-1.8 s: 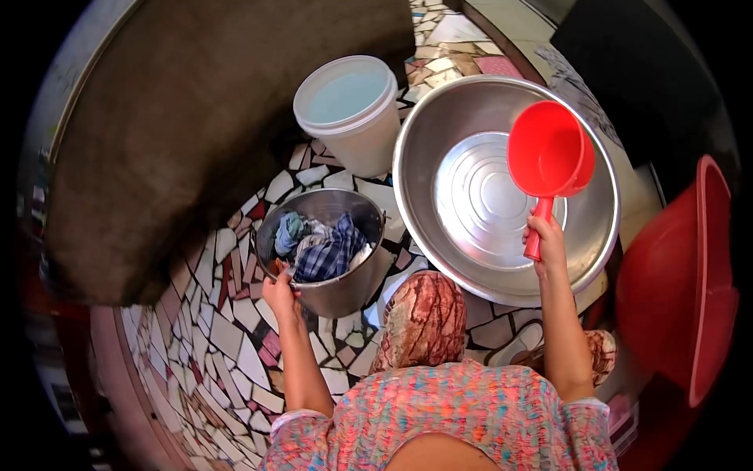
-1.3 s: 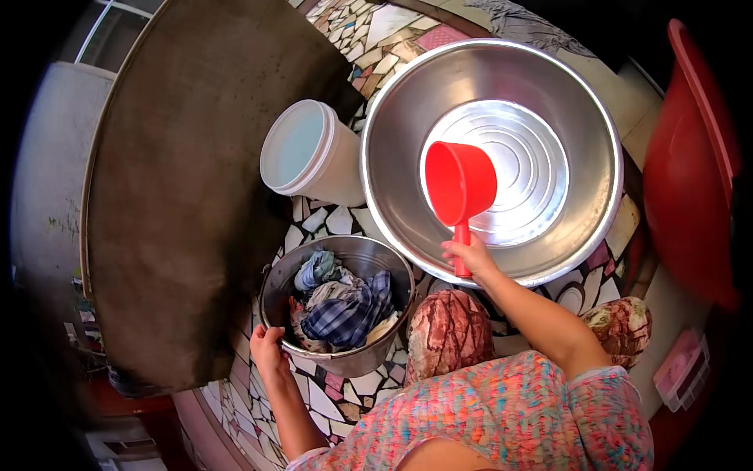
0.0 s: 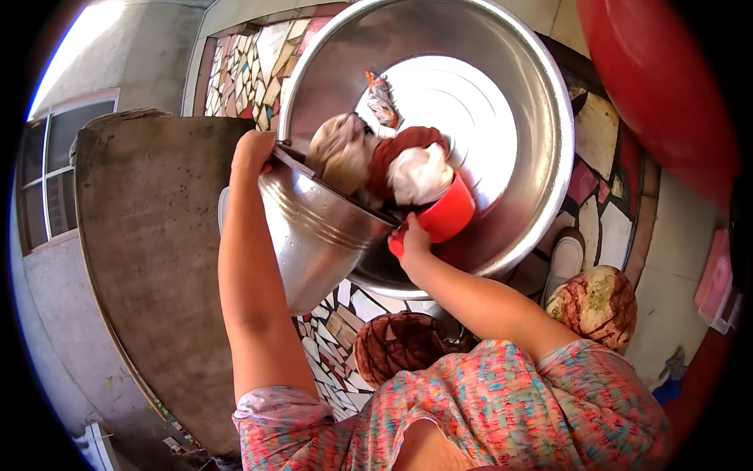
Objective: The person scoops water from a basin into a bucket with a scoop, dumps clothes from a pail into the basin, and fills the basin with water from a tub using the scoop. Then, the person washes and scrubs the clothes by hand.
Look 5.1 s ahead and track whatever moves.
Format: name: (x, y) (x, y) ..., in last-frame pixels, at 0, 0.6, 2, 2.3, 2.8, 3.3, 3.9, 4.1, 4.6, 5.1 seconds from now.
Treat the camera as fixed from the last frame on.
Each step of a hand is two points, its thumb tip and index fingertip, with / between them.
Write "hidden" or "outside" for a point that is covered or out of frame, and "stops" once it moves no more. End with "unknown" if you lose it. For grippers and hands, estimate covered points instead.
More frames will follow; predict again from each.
red plastic water scoop: (445, 214) (475, 170) (345, 145) (399, 112) (429, 138) (431, 161) hidden hidden (703, 88) (673, 45)
steel pail: (315, 230) (281, 295) (316, 295) stops
bunch of wet mixed clothes: (376, 153) (400, 102) stops
left hand: (272, 139)/(269, 153) (227, 321)/(228, 327) (314, 277)/(309, 259) (378, 227)/(367, 215) (452, 250)/(447, 244) (414, 296)/(416, 295) (350, 78)/(364, 93) unknown
right hand: (412, 214)/(403, 221) (433, 202)/(449, 195) (410, 203)/(401, 185) (438, 179)/(441, 170) (429, 205)/(435, 198) (439, 243)/(440, 231) unknown

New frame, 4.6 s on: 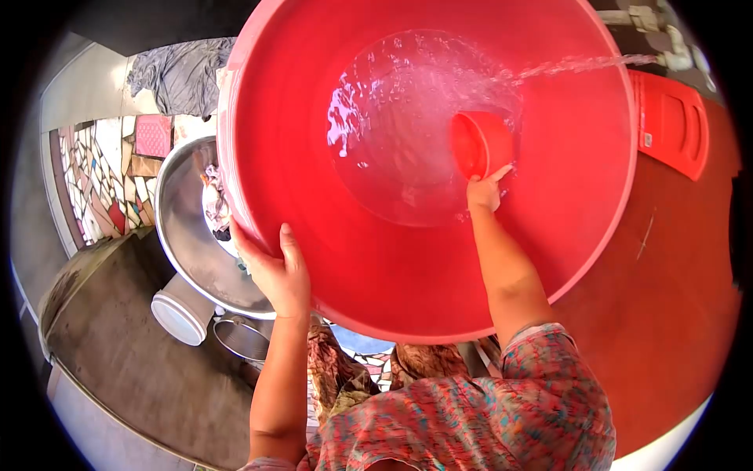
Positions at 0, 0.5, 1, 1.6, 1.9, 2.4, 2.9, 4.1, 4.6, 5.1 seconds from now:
red plastic water scoop: (482, 145) (435, 147) (335, 256) (141, 242) (109, 251) (466, 159) (464, 162) (473, 148) (176, 278) (105, 333)
left hand: (283, 226)/(233, 217) (275, 227)/(229, 218) (224, 231)/(250, 220) (199, 233)/(193, 222) (192, 226)/(189, 217) (198, 253)/(198, 235) (438, 199)/(432, 222) (415, 260)/(396, 243) (272, 369)/(277, 347) (205, 388)/(210, 384)
right hand: (477, 176)/(514, 168) (441, 183)/(432, 186) (385, 340)/(383, 328) (184, 302)/(159, 245) (163, 309)/(117, 271) (461, 190)/(464, 189) (452, 172)/(468, 188) (514, 205)/(528, 155) (179, 330)/(127, 240) (122, 383)/(93, 366)

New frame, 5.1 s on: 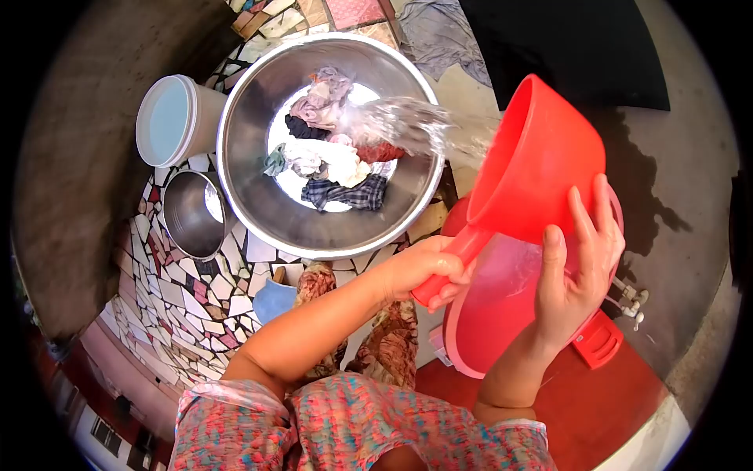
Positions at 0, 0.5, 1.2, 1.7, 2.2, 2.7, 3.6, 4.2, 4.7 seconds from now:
red plastic water scoop: (537, 167) (538, 286) (492, 252) (566, 271) (561, 233) (562, 197) (476, 282) (528, 256) (575, 272)
left hand: (465, 277)/(462, 277) (519, 315)/(512, 313) (475, 269)/(466, 264) (529, 293)/(526, 282) (505, 305)/(499, 290) (484, 297)/(488, 294) (464, 286)/(458, 283) (500, 258)/(497, 251) (517, 315)/(513, 298)
right hand: (550, 224)/(578, 194) (553, 296)/(552, 294) (493, 272)/(493, 267) (567, 302)/(574, 291) (598, 267)/(616, 241) (582, 254)/(608, 221) (486, 284)/(482, 285) (531, 275)/(536, 265) (602, 293)/(614, 270)

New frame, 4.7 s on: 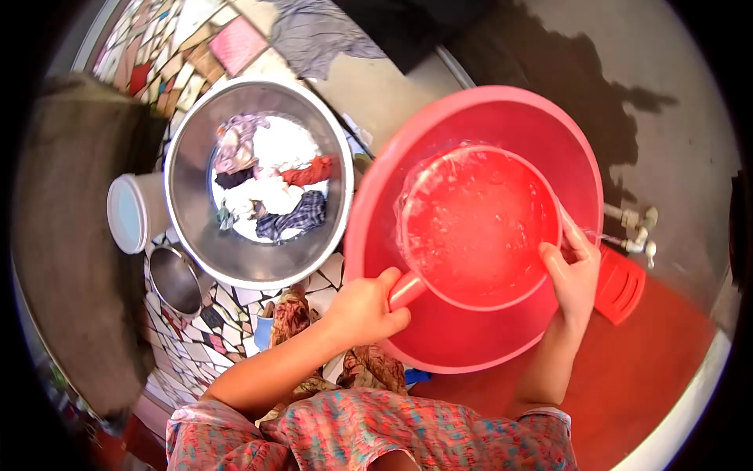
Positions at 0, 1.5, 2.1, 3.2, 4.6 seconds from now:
red plastic water scoop: (478, 230) (447, 259) (452, 211) (311, 220) (449, 240)
left hand: (400, 311)/(395, 288) (425, 280)/(418, 282) (422, 227)/(418, 217) (313, 324)/(323, 313) (432, 256)/(425, 259)
right hand: (545, 245)/(557, 202) (471, 256)/(468, 261) (469, 228)/(475, 221) (331, 176)/(338, 141) (472, 238)/(470, 243)

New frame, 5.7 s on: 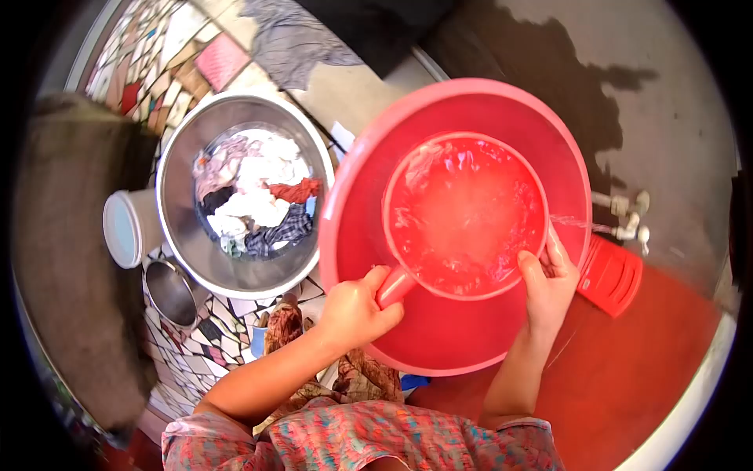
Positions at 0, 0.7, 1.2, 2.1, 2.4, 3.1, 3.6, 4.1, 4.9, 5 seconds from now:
red plastic water scoop: (464, 218) (184, 205) (441, 217) (443, 217) (468, 208) (388, 206) (182, 215) (437, 203) (468, 220) (461, 211)
left hand: (396, 304)/(389, 276) (234, 321)/(253, 290) (415, 294)/(411, 286) (411, 233)/(406, 225) (424, 229)/(420, 218) (349, 318)/(340, 282) (232, 317)/(253, 304) (409, 291)/(398, 294) (451, 233)/(445, 238) (444, 220)/(437, 225)
right hand: (525, 256)/(543, 214) (143, 214)/(136, 184) (491, 223)/(505, 204) (450, 239)/(456, 231) (475, 236)/(485, 227) (472, 247)/(505, 184) (156, 245)/(141, 196) (519, 230)/(534, 197) (484, 215)/(487, 223) (477, 202)/(481, 206)

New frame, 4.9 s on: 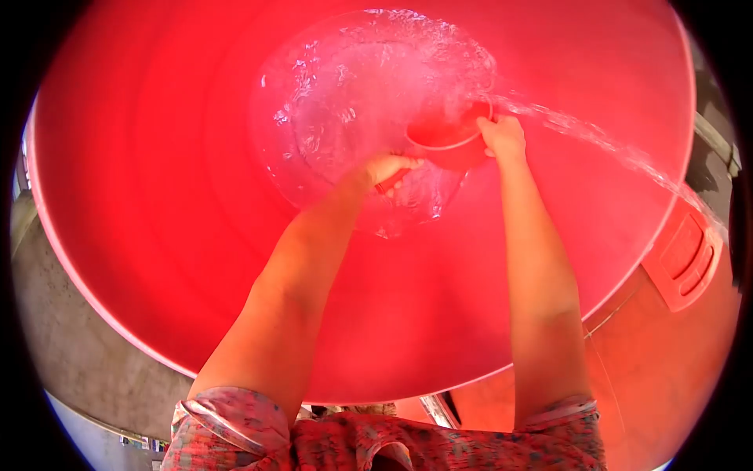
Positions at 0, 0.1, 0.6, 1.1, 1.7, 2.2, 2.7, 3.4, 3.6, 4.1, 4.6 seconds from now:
red plastic water scoop: (451, 132) (434, 117) (395, 53) outside hidden hidden (435, 149) (385, 52) (378, 46) (468, 50) hidden
left hand: (422, 165)/(414, 171) (402, 145)/(396, 152) (343, 123)/(321, 109) outside/(217, 418) (107, 448)/(111, 422) unknown
right hand: (479, 119)/(487, 130) (462, 97)/(473, 101) (433, 91)/(449, 69) unknown

